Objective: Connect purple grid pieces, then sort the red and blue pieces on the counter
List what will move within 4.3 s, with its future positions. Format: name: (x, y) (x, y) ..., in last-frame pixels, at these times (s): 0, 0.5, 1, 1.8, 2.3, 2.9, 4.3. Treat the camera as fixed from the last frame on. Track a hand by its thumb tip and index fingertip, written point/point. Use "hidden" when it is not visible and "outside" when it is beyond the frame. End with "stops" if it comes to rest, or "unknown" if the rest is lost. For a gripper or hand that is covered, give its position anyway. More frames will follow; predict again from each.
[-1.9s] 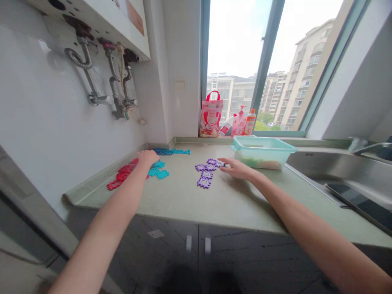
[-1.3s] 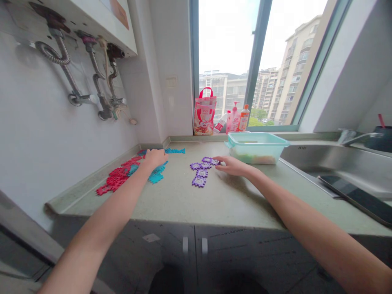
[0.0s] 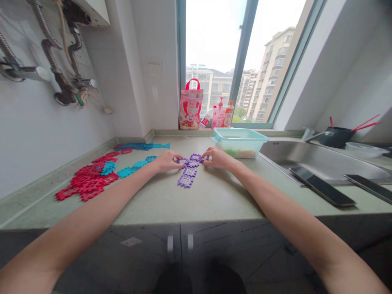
left hand: (184, 165)/(184, 160) (180, 165)/(183, 159) (180, 168)/(183, 162) (177, 167)/(177, 161) (177, 168)/(175, 162) (177, 169)/(175, 163) (188, 165)/(185, 159)
right hand: (204, 161)/(201, 159) (201, 164)/(200, 161) (203, 160)/(203, 163) (210, 166)/(207, 159) (200, 159)/(198, 152) (193, 165)/(191, 158) (192, 169)/(189, 165)

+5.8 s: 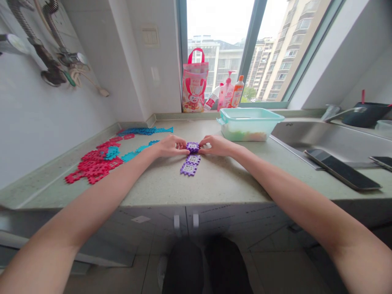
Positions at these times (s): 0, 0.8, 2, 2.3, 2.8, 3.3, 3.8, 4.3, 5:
purple grid pieces: (192, 151) (191, 152) (191, 151) (192, 147) (192, 147) (191, 147) (215, 117) hidden hidden
left hand: (189, 153)/(185, 152) (182, 152)/(177, 153) (172, 158)/(175, 149) (181, 140)/(180, 130) (184, 142)/(183, 133) (180, 146)/(182, 141) (180, 146)/(182, 141) (180, 146)/(182, 141) (196, 141)/(206, 147)
right hand: (199, 152)/(197, 150) (201, 156)/(202, 156) (201, 165)/(196, 157) (199, 148)/(195, 140) (201, 146)/(199, 135) (185, 158)/(182, 138) (206, 125)/(208, 108) (243, 103)/(263, 85) (174, 163)/(169, 134)

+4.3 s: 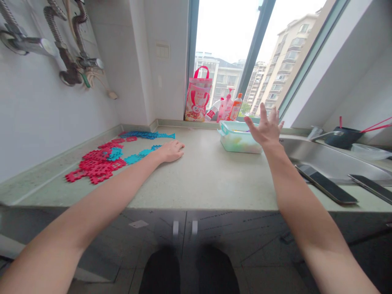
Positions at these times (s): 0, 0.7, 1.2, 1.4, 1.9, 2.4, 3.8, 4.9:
pile of red grid pieces: (96, 165) (96, 165) (96, 165) (96, 165) (96, 165) (99, 162) (110, 160) (115, 160)
turquoise grid pieces: (138, 156) (138, 156) (138, 156) (138, 156) (138, 156) (138, 156) (158, 143) (167, 145)
left hand: (182, 152)/(184, 148) (202, 148)/(209, 154) unknown
right hand: (243, 118)/(261, 104) (180, 167)/(176, 140) unknown

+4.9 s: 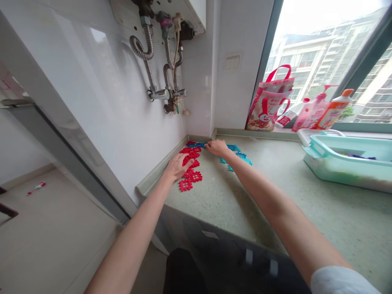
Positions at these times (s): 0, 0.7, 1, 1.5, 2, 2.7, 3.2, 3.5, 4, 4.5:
pile of red grid pieces: (190, 167) (190, 169) (190, 169) (190, 168) (196, 177) (252, 186) (265, 185) (260, 179) (271, 182) (268, 182)
dark blue grid pieces: (201, 145) (230, 147) (237, 148) (243, 145) stops
stack of red square grid pieces: hidden hidden hidden hidden hidden hidden (269, 202) (267, 188) (282, 187) (283, 187)
red triangular grid piece: hidden hidden hidden hidden (184, 153) (184, 153) (192, 151) (208, 155) (229, 161) (225, 172)
left hand: (193, 160)/(189, 155) (192, 158)/(189, 156) (191, 158)/(189, 156) (193, 162)/(192, 156) (204, 183)/(197, 164) (265, 183)/(236, 167) (198, 151)/(192, 149) (213, 160)/(209, 154) (230, 154)/(229, 156) (239, 162)/(238, 166)
right hand: (204, 145)/(207, 147) (203, 147)/(206, 150) (213, 149)/(216, 150) (202, 149)/(202, 146) (196, 164)/(192, 159) (238, 167)/(228, 164) (272, 212)/(258, 182) (269, 198)/(259, 186) (285, 194)/(276, 185) (287, 195)/(285, 190)

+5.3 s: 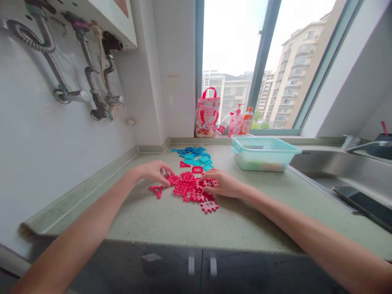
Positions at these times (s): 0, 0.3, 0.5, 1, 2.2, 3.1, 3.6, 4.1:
stack of red square grid pieces: (209, 183) (215, 183) (210, 178) (215, 185) (220, 174) (213, 176) (210, 176) (219, 174)
small stack of red grid pieces: (172, 179) (172, 180) (172, 182) (185, 169) (185, 174) (186, 173) (181, 173) (178, 175)
left hand: (169, 186)/(173, 178) (169, 185)/(172, 179) (167, 189)/(172, 180) (183, 177)/(184, 169) (185, 179)/(184, 173) (187, 179)/(185, 173) (184, 180)/(182, 173) (178, 181)/(180, 173)
right hand: (201, 190)/(198, 185) (207, 189)/(205, 185) (210, 182)/(208, 176) (208, 190)/(203, 187) (225, 179)/(219, 174) (215, 181)/(210, 175) (210, 179)/(206, 173) (218, 181)/(216, 174)

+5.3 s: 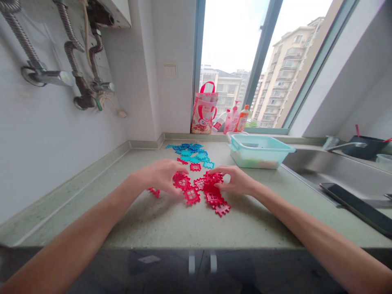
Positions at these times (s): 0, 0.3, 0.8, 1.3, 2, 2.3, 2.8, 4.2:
pile of red grid pieces: (201, 192) (201, 190) (201, 189) (204, 195) (208, 188) (211, 192) (221, 200) (198, 179)
stack of red square grid pieces: (214, 177) (215, 173) (214, 181) (215, 181) (223, 162) (226, 159) (271, 136) (257, 144)
left hand: (181, 193)/(186, 182) (184, 188)/(190, 177) (195, 192)/(199, 179) (196, 202)/(197, 193) (201, 193)/(208, 178) (211, 200)/(214, 184) (221, 215)/(230, 201) (204, 189)/(211, 177)
right hand: (216, 186)/(208, 177) (217, 180)/(210, 171) (217, 188)/(208, 178) (219, 188)/(209, 178) (221, 169)/(218, 158) (223, 166)/(221, 154) (265, 138)/(271, 128) (260, 140)/(258, 139)

